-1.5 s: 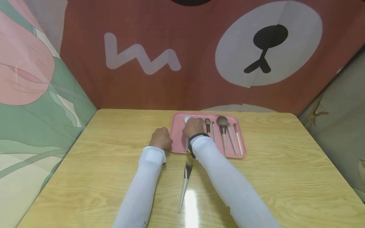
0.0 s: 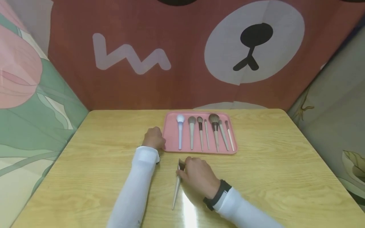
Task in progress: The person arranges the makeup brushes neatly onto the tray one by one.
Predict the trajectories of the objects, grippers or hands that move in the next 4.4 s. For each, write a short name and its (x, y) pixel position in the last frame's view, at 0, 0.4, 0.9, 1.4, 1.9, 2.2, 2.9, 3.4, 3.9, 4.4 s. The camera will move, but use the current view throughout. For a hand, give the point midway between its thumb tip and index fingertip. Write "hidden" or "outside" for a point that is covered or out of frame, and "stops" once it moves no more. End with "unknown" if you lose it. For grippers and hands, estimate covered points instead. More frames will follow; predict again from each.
flat angled makeup brush with pale handle: (178, 182) (178, 182) (186, 177) (188, 174) (189, 173) (189, 172) (189, 174) (189, 174) (188, 170) (183, 150)
right hand: (183, 172) (180, 180) (186, 177) (187, 175) (187, 175) (187, 173) (187, 175) (187, 176) (188, 169) (184, 150)

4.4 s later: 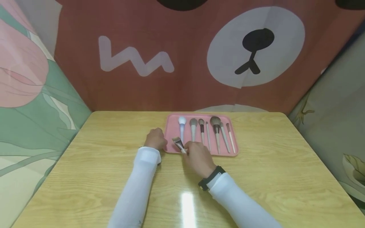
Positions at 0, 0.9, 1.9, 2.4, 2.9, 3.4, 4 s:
flat angled makeup brush with pale handle: (185, 151) (169, 128) (169, 129) (169, 129) (170, 132) stops
right hand: (185, 151) (171, 127) (172, 128) (171, 128) (184, 128) (197, 132) (221, 129)

